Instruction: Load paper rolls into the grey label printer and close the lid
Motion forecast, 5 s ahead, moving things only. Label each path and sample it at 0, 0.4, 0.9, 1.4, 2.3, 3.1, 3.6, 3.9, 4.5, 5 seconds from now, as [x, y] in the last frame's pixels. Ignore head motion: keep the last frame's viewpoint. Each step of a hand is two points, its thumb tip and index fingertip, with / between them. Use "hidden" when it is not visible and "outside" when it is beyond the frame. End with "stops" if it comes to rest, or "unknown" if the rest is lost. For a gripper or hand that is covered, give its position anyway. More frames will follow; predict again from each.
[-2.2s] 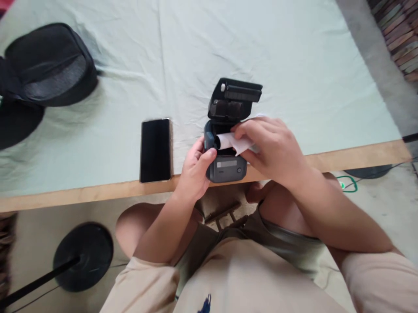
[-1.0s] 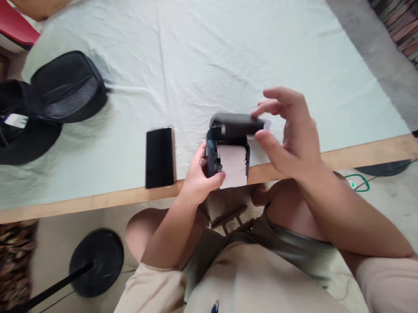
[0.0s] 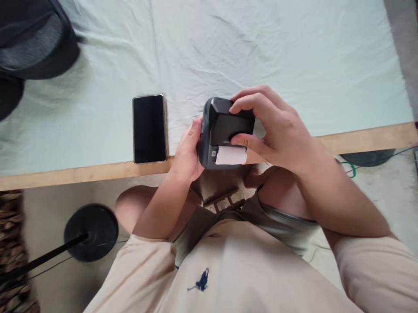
grey label printer: [226, 134] [227, 132] [225, 134] [226, 132] [230, 134] [229, 130] [226, 122] [220, 120] [221, 121] [223, 134]
thin white paper roll with wide core: [231, 156] [232, 159] [227, 160] [228, 157] [239, 133] [288, 95] [314, 75] [336, 54] [301, 74] [308, 86]
white paper roll with narrow core: [270, 97] [270, 97] [270, 97] [270, 97] [270, 97] [270, 97] [270, 97] [270, 97] [270, 97] [259, 103]
left hand: [200, 113]/[216, 118] [197, 114]/[218, 119] [203, 113]/[218, 125] [205, 120]/[215, 120] [221, 136]/[223, 115] [218, 125]/[220, 112] [207, 116]/[215, 113] [197, 117]/[209, 114] [210, 115]/[209, 117] [207, 119]/[207, 112]
right hand: [231, 138]/[229, 116] [235, 141]/[230, 116] [234, 152]/[222, 117] [239, 150]/[230, 109] [238, 130]/[235, 125] unknown

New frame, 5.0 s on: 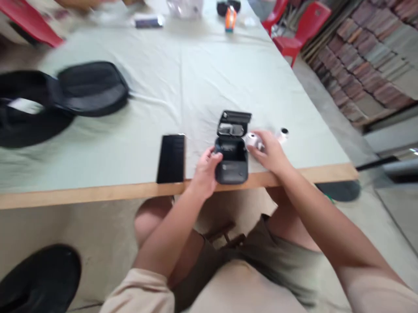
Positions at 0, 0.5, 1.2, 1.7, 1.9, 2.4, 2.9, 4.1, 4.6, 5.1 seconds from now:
grey label printer: [231, 158] [227, 159] [226, 156] [229, 155] [228, 155] [232, 158] [226, 151] stops
thin white paper roll with wide core: [282, 136] [282, 136] [282, 136] [282, 136] [282, 136] [282, 136] [282, 136] [282, 136] [282, 136] [283, 124]
white paper roll with narrow core: [253, 141] [232, 147] [226, 153] [234, 168] [232, 169] [233, 172] [226, 148] [265, 137] [245, 142] [245, 142]
left hand: [223, 148]/[219, 145] [223, 150]/[219, 143] [229, 161]/[221, 146] [230, 159]/[224, 144] [215, 145]/[225, 145] [219, 146]/[224, 150] [210, 141]/[222, 150] [216, 146]/[220, 145] stops
right hand: [245, 143]/[247, 132] [237, 153]/[236, 144] [242, 126]/[249, 105] [232, 147]/[230, 131] [230, 152]/[229, 134] [240, 163]/[235, 134] [236, 136]/[248, 130] [261, 142]/[265, 135] [273, 136]/[284, 123] [270, 132]/[288, 115]

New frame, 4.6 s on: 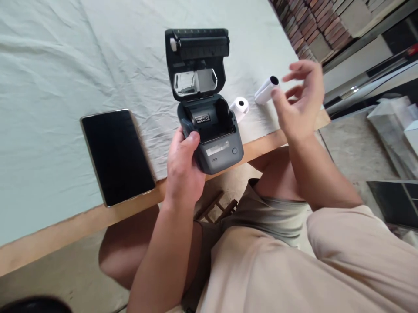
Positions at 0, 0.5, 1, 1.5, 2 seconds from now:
thin white paper roll with wide core: [266, 90] [281, 73] [216, 125] [217, 130] [225, 160]
left hand: [196, 126]/[205, 125] [198, 125]/[206, 127] [201, 127]/[203, 125] [222, 150]/[210, 132] [176, 119]/[204, 121]
right hand: [263, 96]/[276, 73] [265, 88]/[285, 57] [225, 131]/[221, 127] [242, 70]/[239, 29] [210, 140]/[196, 112]

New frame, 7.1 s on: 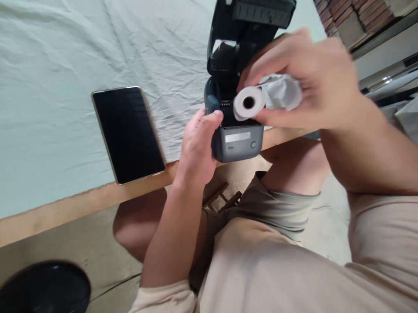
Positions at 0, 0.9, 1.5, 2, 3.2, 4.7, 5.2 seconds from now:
white paper roll with narrow core: [255, 101] [248, 94] [231, 111] [245, 141] [235, 130] [284, 130] [275, 98]
left hand: [223, 105]/[226, 110] [228, 112]/[229, 110] [237, 123]/[227, 113] [243, 133]/[229, 113] [195, 86]/[220, 106] [211, 101]/[231, 110] [216, 99]/[224, 108]
right hand: [248, 118]/[238, 97] [241, 102]/[248, 95] [262, 121]/[259, 105] unknown

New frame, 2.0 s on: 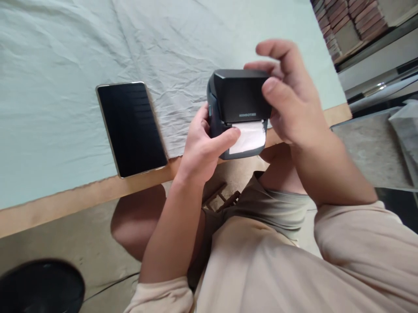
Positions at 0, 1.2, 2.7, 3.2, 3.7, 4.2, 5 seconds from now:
thin white paper roll with wide core: hidden [285, 82] [285, 82] [285, 82] [329, 70] [323, 63] [235, 107]
white paper roll with narrow core: [247, 136] [237, 127] [284, 128] [276, 98] stops
left hand: [245, 129]/[231, 110] [200, 82]/[222, 103] [215, 97]/[234, 106] [220, 95]/[228, 104] [216, 98]/[224, 100] [219, 99]/[224, 100] [235, 115]/[225, 109]

